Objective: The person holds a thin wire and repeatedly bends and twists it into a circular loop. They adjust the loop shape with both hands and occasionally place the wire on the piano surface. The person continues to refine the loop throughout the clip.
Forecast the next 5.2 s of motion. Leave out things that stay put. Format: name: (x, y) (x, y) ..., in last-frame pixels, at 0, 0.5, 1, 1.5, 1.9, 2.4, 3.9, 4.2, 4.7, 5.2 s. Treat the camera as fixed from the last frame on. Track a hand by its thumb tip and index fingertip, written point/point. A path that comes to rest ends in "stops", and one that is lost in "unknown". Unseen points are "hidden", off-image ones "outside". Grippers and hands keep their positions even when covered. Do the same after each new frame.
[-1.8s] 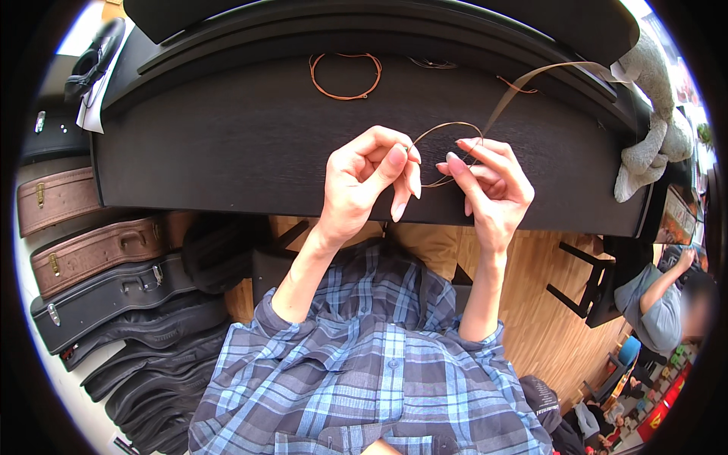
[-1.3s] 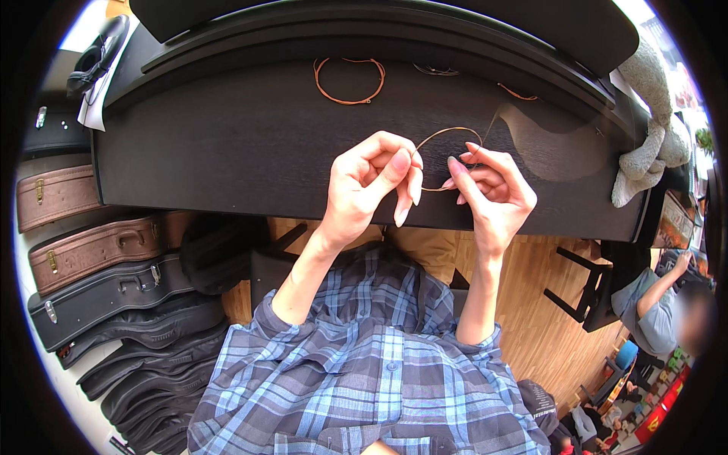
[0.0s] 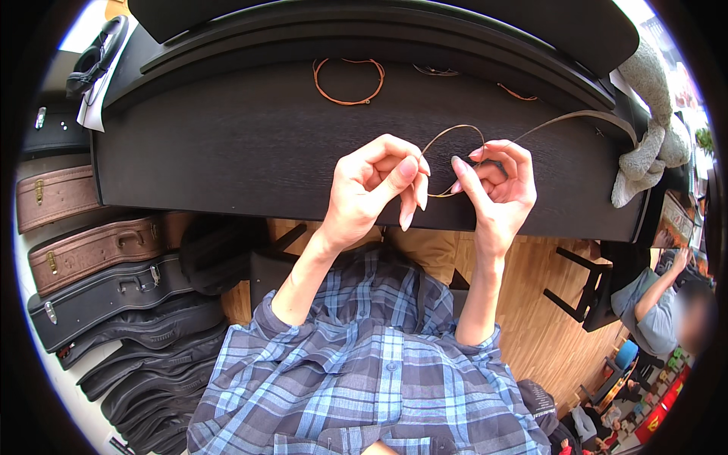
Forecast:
thin bronze guitar string with green ball end: (452, 160) (457, 160) (439, 155) (436, 157) (436, 159) (434, 159) (415, 137) (398, 138) (409, 148) (447, 152)
left hand: (411, 163)/(422, 168) (414, 164)/(425, 170) (382, 146)/(400, 153) (376, 145)/(394, 155) (379, 145)/(397, 155) (375, 142)/(396, 154) (350, 136)/(373, 146) (334, 128)/(359, 139) (347, 126)/(371, 141) (414, 170)/(425, 144)
right hand: (458, 166)/(487, 142) (464, 164)/(482, 128) (484, 166)/(477, 146) (490, 165)/(492, 126) (469, 176)/(485, 143) (468, 188)/(484, 151) (489, 175)/(516, 135) (533, 173)/(550, 146) (472, 180)/(487, 146) (457, 189)/(456, 181)

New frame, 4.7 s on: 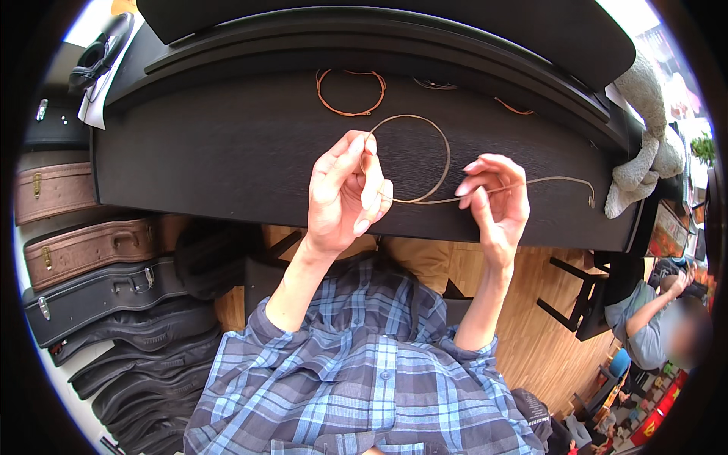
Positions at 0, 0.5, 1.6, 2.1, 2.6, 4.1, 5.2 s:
thin bronze guitar string with green ball end: (407, 159) (444, 164) (450, 192) (457, 193) (445, 186) (386, 159) (431, 150)
left hand: (348, 137)/(371, 152) (412, 182)/(424, 156) (401, 176)/(416, 191) (417, 190)/(431, 201) (408, 185)/(425, 195) (317, 140)/(348, 153) (392, 166)/(408, 145)
right hand: (469, 192)/(484, 159) (454, 200)/(453, 192) (472, 263)/(477, 249) (458, 207)/(488, 189) (452, 199)/(475, 176) (512, 192)/(534, 167) (511, 191)/(507, 157)

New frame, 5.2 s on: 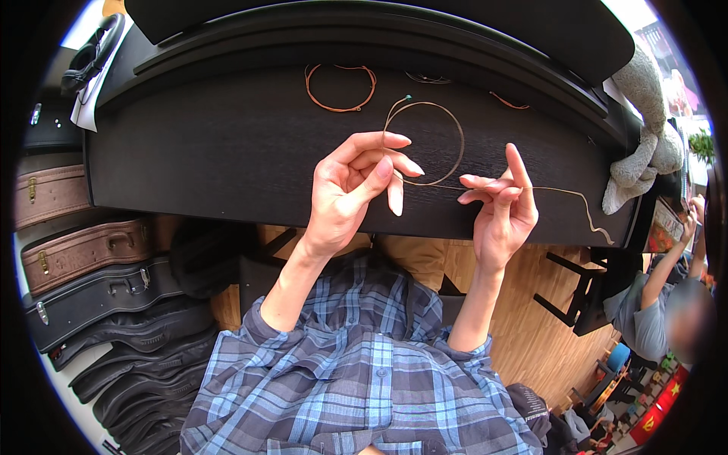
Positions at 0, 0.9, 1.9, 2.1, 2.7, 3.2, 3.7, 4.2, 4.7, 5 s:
thin bronze guitar string with green ball end: (424, 146) (423, 163) (440, 188) (444, 188) (442, 186) (439, 184) (405, 156) (420, 156) (451, 183) (449, 185)
left hand: (384, 163)/(401, 141) (380, 156)/(393, 169) unknown
right hand: (507, 187)/(503, 153) (462, 197)/(466, 190) (445, 199)/(464, 201) (446, 193)/(467, 194) (450, 197)/(485, 174) (444, 197)/(477, 181) (481, 166)/(493, 151) (488, 179)/(523, 178) (489, 179)/(537, 185) (486, 192)/(505, 161)

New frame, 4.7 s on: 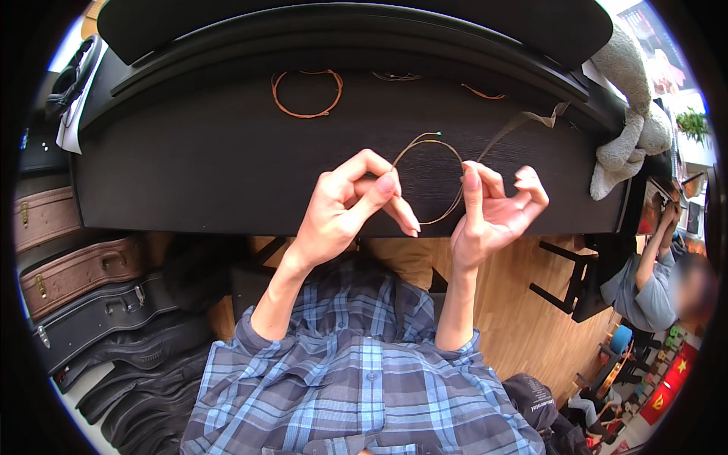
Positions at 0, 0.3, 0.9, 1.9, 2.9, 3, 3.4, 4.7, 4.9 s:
thin bronze guitar string with green ball end: (427, 181) (425, 183) (410, 186) (417, 193) (387, 170) (384, 171) (390, 154) (418, 165) (416, 167)
left hand: (390, 179)/(395, 190) (382, 173)/(387, 185) (361, 160)/(372, 176) (374, 193)/(389, 189) (342, 206)/(364, 167) (341, 205)/(363, 166) (341, 177)/(365, 137) (376, 185)/(388, 178) (370, 181)/(384, 176)
right hand: (467, 174)/(518, 176) (464, 187)/(482, 154) (470, 237)/(463, 235) (435, 198)/(452, 163) (444, 175)/(473, 149) (443, 174)/(469, 148) (458, 174)/(463, 171) (490, 206)/(473, 202) (513, 215)/(489, 217)

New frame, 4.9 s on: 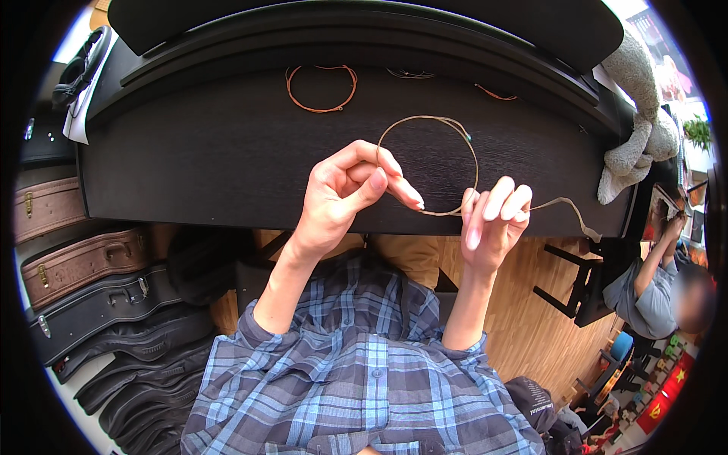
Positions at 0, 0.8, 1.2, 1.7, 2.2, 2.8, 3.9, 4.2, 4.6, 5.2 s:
thin bronze guitar string with green ball end: (428, 165) (426, 186) (427, 190) (429, 193) (425, 196) (410, 162) (431, 172) (433, 170) (425, 170) (440, 187)
left hand: (383, 177)/(396, 172) (391, 186)/(412, 189) (396, 194)/(416, 197) (397, 205)/(420, 204) (395, 206)/(417, 203) (362, 182)/(388, 181) (385, 164)/(406, 162) (385, 166)/(405, 160) (384, 166)/(401, 160) (400, 185)/(415, 176)
right hand: (523, 216)/(499, 217) (431, 195)/(440, 185) (430, 193)/(445, 189) (432, 191)/(448, 187) (432, 186)/(479, 142) (455, 170)/(478, 149) (456, 204)/(496, 167) (451, 198)/(478, 174) (449, 192)/(460, 176) (462, 194)/(471, 200)

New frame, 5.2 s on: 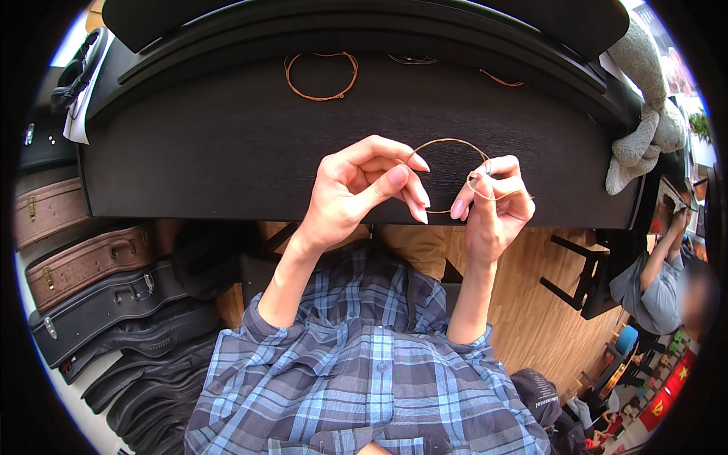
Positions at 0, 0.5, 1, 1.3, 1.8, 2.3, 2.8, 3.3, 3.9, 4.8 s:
thin bronze guitar string with green ball end: (446, 175) (447, 186) (440, 182) (423, 162) (421, 168) (425, 162) (422, 167) (414, 177) (423, 182) (423, 180)
left hand: (404, 174)/(420, 164) (410, 183)/(430, 177) (396, 179)/(416, 171) (369, 150)/(394, 142) (378, 194)/(403, 131) (377, 168)/(399, 138) (393, 182)/(415, 155) (389, 191)/(414, 172) (389, 204)/(413, 189) (392, 203)/(416, 186)
right hand: (468, 183)/(478, 189) (466, 175)/(482, 200) (461, 168)/(488, 158) (479, 175)/(499, 154) (482, 175)/(518, 158) (462, 188)/(477, 184) (434, 174)/(439, 157) (428, 181)/(421, 168) (437, 181)/(442, 166) (439, 173)/(433, 158)

